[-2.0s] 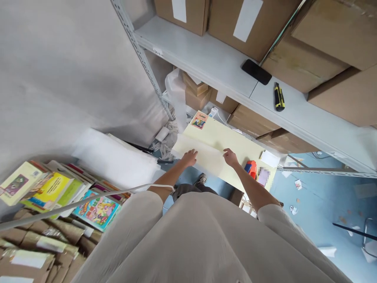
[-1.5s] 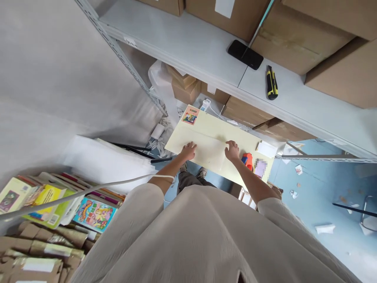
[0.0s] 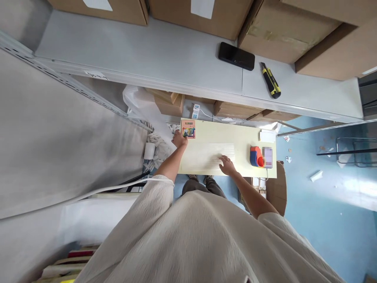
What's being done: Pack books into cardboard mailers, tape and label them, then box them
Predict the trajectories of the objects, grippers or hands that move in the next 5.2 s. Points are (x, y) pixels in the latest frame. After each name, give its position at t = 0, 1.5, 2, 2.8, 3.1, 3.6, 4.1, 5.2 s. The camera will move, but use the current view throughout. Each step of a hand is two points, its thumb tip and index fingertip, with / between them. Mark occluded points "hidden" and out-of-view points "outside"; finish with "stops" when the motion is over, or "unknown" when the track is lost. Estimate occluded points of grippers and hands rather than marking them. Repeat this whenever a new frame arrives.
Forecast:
small orange book: (188, 129) (216, 155) (217, 155) (216, 153) (217, 152) (217, 153) (207, 153) (209, 152)
bubble wrap sheet: (207, 156) (211, 157) (211, 157) (212, 154) (215, 153) (215, 154) (206, 154) (209, 153)
left hand: (186, 136)/(180, 132) (212, 162)/(210, 154) (210, 164)/(212, 155) (209, 164)/(212, 157) (213, 163)/(218, 158) (219, 162)/(217, 158) (204, 157)/(205, 156) (208, 160)/(204, 153)
right hand: (220, 165)/(218, 158) (223, 162)/(221, 160) (231, 161)/(231, 159) (216, 163)/(214, 158) (219, 163)/(216, 159) (222, 155)/(222, 158) (215, 152)/(212, 157) (215, 156)/(215, 155)

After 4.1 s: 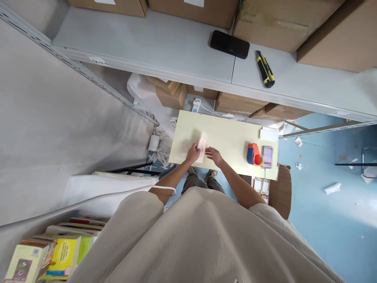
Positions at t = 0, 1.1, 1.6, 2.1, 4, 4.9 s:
small orange book: (201, 146) (204, 146) (198, 145) (190, 146) (189, 129) (189, 129)
bubble wrap sheet: (201, 147) (204, 147) (198, 146) (191, 146) (189, 129) (189, 129)
right hand: (209, 145)/(205, 150) (209, 149)/(210, 149) (205, 142)/(202, 148) (197, 152)/(198, 151) unknown

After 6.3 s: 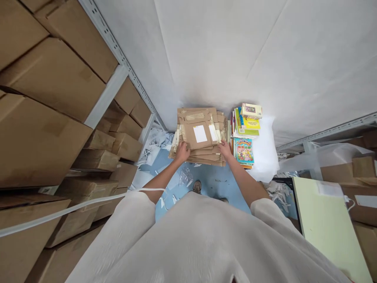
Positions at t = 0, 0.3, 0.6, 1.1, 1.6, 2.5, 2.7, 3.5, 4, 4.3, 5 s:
cardboard mailer with white labels: (200, 132) (199, 131) (198, 129) (205, 122) (246, 137) (368, 233) outside outside outside outside outside
left hand: (188, 150)/(189, 144) (187, 148)/(186, 141) (186, 146)/(185, 139) (193, 142)/(189, 136) (217, 126)/(216, 119) (315, 186)/(316, 185) (330, 197)/(327, 196) (361, 219)/(360, 215) (358, 220)/(358, 213) unknown

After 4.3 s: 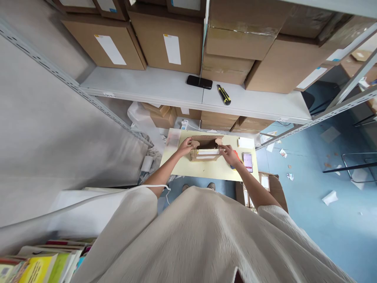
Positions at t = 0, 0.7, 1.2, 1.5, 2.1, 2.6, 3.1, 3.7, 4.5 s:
cardboard mailer with white labels: (207, 149) (207, 150) (208, 153) (207, 156) (209, 156) (209, 157) (208, 156) (206, 157) (207, 160)
orange and blue tape dispenser: (236, 159) (236, 159) (236, 159) (236, 159) (235, 158) (234, 159) (233, 148) (217, 145) (222, 151)
right hand: (220, 149)/(219, 147) (220, 150)/(221, 141) (221, 153)/(221, 147) (219, 154)/(219, 150) (229, 158)/(230, 157) (231, 162)/(233, 164) (239, 149)/(238, 151) (223, 147)/(222, 144) (223, 159)/(226, 153)

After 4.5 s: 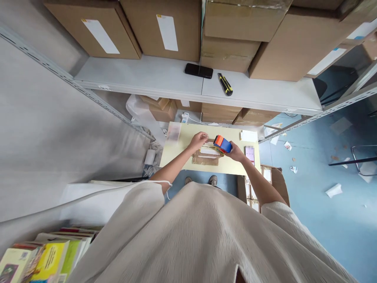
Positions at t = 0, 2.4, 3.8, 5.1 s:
orange and blue tape dispenser: (223, 145) (207, 144) (209, 145) (238, 152)
right hand: (223, 153)/(227, 147) (219, 150)/(217, 144) (221, 153)/(216, 145) (247, 158)/(242, 152)

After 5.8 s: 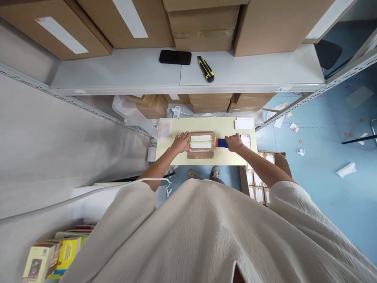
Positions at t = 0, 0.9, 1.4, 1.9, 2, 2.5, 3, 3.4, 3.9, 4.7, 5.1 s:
cardboard mailer with white labels: (201, 145) (201, 144) (201, 144) (201, 146) (200, 146) (200, 132) (201, 141) (201, 141) (199, 133) stops
orange and blue tape dispenser: (223, 143) (231, 140) (224, 141) (215, 148) (215, 148) (215, 148) (215, 148) (215, 148) (215, 148) (215, 148) hidden
left hand: (193, 151)/(191, 132) (192, 152)/(190, 133) (192, 149)/(187, 132) (190, 144)/(188, 140) (190, 143)/(187, 136) (186, 137)/(185, 136) (188, 145)/(185, 142) (191, 140)/(187, 136) (184, 137)/(181, 135) (194, 142)/(198, 140) (192, 142)/(193, 134)
right hand: (229, 149)/(226, 141) (231, 145)/(233, 144) (224, 143)/(224, 142) (210, 142)/(215, 144) (210, 142)/(215, 144) (213, 134)/(218, 131) (212, 145)/(217, 139) (211, 140)/(216, 134) (215, 137)/(217, 134) (206, 140)/(205, 141) (211, 142)/(210, 137)

